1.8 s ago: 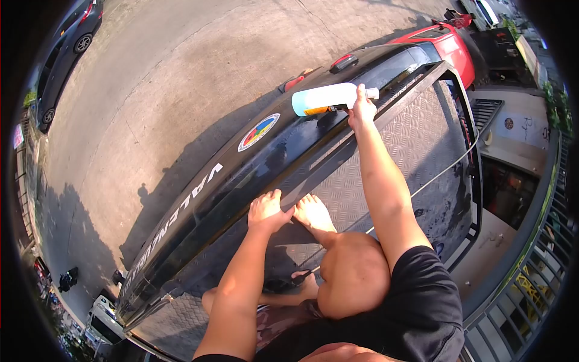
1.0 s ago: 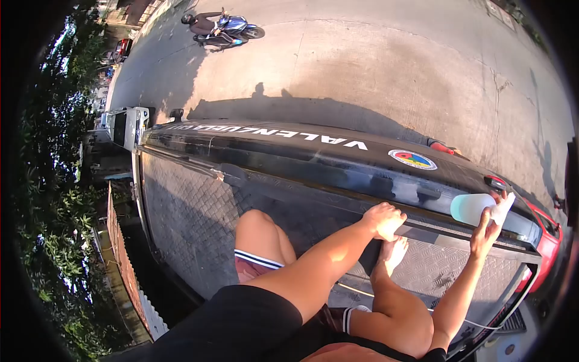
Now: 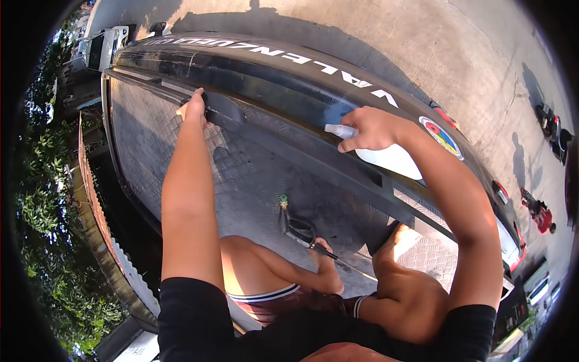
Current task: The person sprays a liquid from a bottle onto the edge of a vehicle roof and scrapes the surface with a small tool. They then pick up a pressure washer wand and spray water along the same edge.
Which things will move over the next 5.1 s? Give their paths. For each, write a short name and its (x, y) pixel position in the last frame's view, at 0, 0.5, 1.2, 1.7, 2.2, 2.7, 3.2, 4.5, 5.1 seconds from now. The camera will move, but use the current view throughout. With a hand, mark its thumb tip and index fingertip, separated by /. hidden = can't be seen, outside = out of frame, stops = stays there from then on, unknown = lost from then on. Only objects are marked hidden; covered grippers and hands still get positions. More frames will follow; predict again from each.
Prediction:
white spray bottle with blue liquid: (384, 157) (346, 132) (304, 121) (262, 105) (247, 96) (229, 90) (212, 84) (252, 89) (355, 166)
left hand: (203, 86)/(189, 106) (202, 88)/(180, 109) (203, 88)/(182, 106) (202, 89)/(180, 109) (202, 88)/(181, 110) (202, 89)/(181, 110) (202, 90)/(181, 110) (200, 89)/(178, 112) (200, 86)/(179, 114)
right hand: (342, 152)/(351, 136) (298, 125)/(318, 119) (275, 110)/(283, 106) (234, 97)/(245, 92) (218, 88)/(230, 84) (201, 83)/(217, 79) (184, 78)/(200, 75) (222, 87)/(231, 78) (336, 162)/(344, 147)

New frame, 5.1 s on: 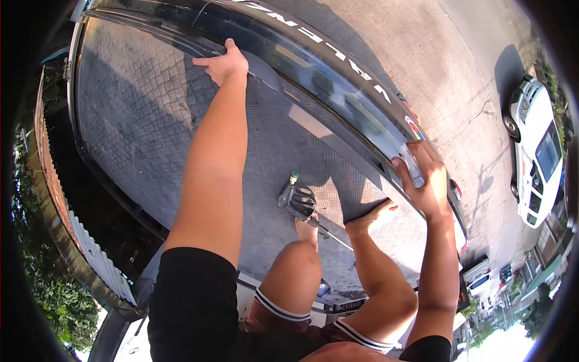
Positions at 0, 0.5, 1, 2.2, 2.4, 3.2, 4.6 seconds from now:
white spray bottle with blue liquid: (412, 167) (411, 291) (284, 341) (254, 256) (276, 246) (234, 253) (81, 246)
black pressure washer gun with hose: (297, 199) (297, 199) (297, 199) (297, 199) (297, 199) (214, 159) (142, 142)
left hand: (231, 41)/(192, 66) (280, 257)/(273, 245) (189, 200)/(197, 202) (245, 213)/(246, 202) (287, 218)/(283, 209) (197, 142)/(190, 142) (144, 267)/(148, 265)
right hand: (397, 161)/(407, 153) (400, 282)/(409, 277) (269, 329)/(271, 320) (267, 253)/(274, 246) (287, 249)/(297, 244) (240, 257)/(243, 253) (76, 232)/(76, 223)

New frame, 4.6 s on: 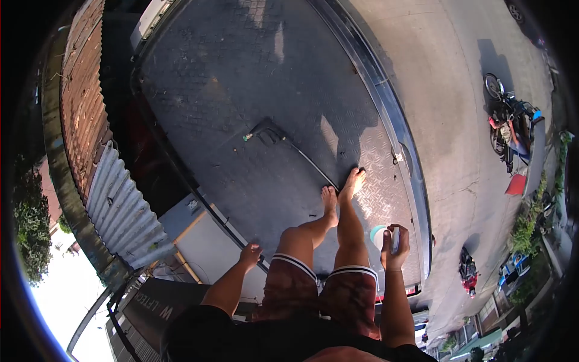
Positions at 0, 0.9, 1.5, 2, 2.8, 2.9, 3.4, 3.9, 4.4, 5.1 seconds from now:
white spray bottle with blue liquid: (382, 238) (263, 107) (382, 49) (373, 79) (373, 81) (375, 80) (394, 85) (392, 79) (391, 66) (405, 98)
left hand: (263, 246)/(259, 245) (286, 150)/(279, 113) (313, 11)/(296, 7) outside outside outside outside outside stops
right hand: (388, 231)/(393, 227) (222, 86)/(235, 64) (376, 47)/(382, 45) (371, 81)/(373, 76) (368, 79)/(373, 81) (368, 79)/(371, 79) (364, 69)/(368, 71) (360, 59)/(366, 65) (357, 51)/(363, 56) (375, 86)/(381, 91)

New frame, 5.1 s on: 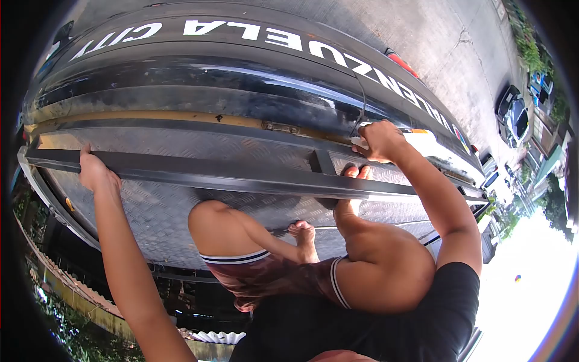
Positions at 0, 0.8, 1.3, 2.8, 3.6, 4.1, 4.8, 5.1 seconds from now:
white spray bottle with blue liquid: (414, 142) (386, 118) (321, 89) (197, 118) (281, 148) (285, 144) (192, 119) (150, 118)
left hand: (89, 142)/(91, 154) (89, 144)/(89, 156) (87, 145)/(86, 158) (86, 150)/(86, 165) (85, 151)/(87, 170) (86, 150)/(88, 168) (84, 150)/(86, 170) (73, 157)/(86, 170)
right hand: (357, 151)/(369, 142) (319, 137)/(333, 126) (234, 133)/(251, 114) (180, 137)/(188, 107) (228, 161)/(229, 127) (219, 128)/(233, 108) (127, 121)/(141, 97) (95, 125)/(113, 104)

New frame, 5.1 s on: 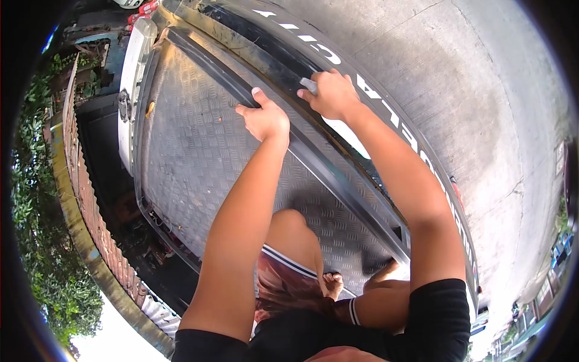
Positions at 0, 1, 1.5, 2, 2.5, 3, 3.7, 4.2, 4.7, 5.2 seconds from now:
white spray bottle with blue liquid: (344, 132) (273, 71) (258, 55) (224, 36) (241, 57) (279, 83) (320, 121) (310, 105) (386, 129) (375, 106)
left hand: (256, 88)/(242, 107) (229, 67)/(217, 80) (228, 65)/(219, 79) (230, 65)/(216, 80) (234, 68)/(221, 80) stops
right hand: (301, 93)/(318, 95) (236, 41)/(254, 42) (218, 27)/(237, 29) (192, 20)/(210, 20) (214, 38)/(229, 33) (250, 70)/(269, 65) (286, 93)/(301, 93) (276, 79)/(287, 79) (322, 128)/(336, 124) (322, 115)/(324, 110)

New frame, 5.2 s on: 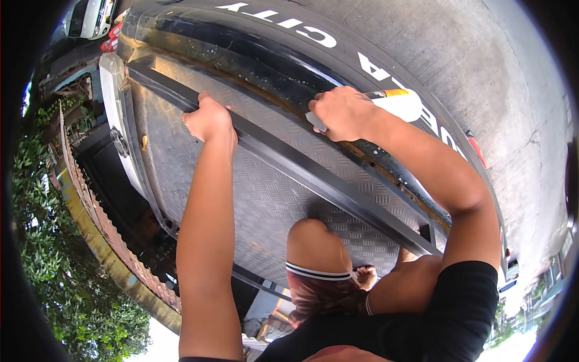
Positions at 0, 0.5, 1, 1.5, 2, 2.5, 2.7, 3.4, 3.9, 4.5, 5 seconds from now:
white spray bottle with blue liquid: (391, 105) (417, 136) (422, 142) (396, 110) (442, 162) (440, 161) (440, 159) (383, 104) (345, 81) (298, 61) (286, 75)
left hand: (205, 94)/(199, 107) (205, 94)/(201, 106) (205, 93)/(200, 107) (205, 93)/(200, 108) (206, 94)/(203, 106) (206, 93)/(204, 107) (206, 93)/(203, 107) (196, 86)/(186, 107) (155, 69)/(146, 88) stops
right hand: (330, 126)/(331, 118) (362, 154)/(363, 144) (367, 152)/(369, 144) (332, 125)/(331, 117) (383, 171)/(385, 160) (388, 173)/(388, 163) (388, 172)/(385, 157) (315, 120)/(312, 111) (278, 99)/(281, 90) (243, 81)/(248, 77) (219, 89)/(228, 76)

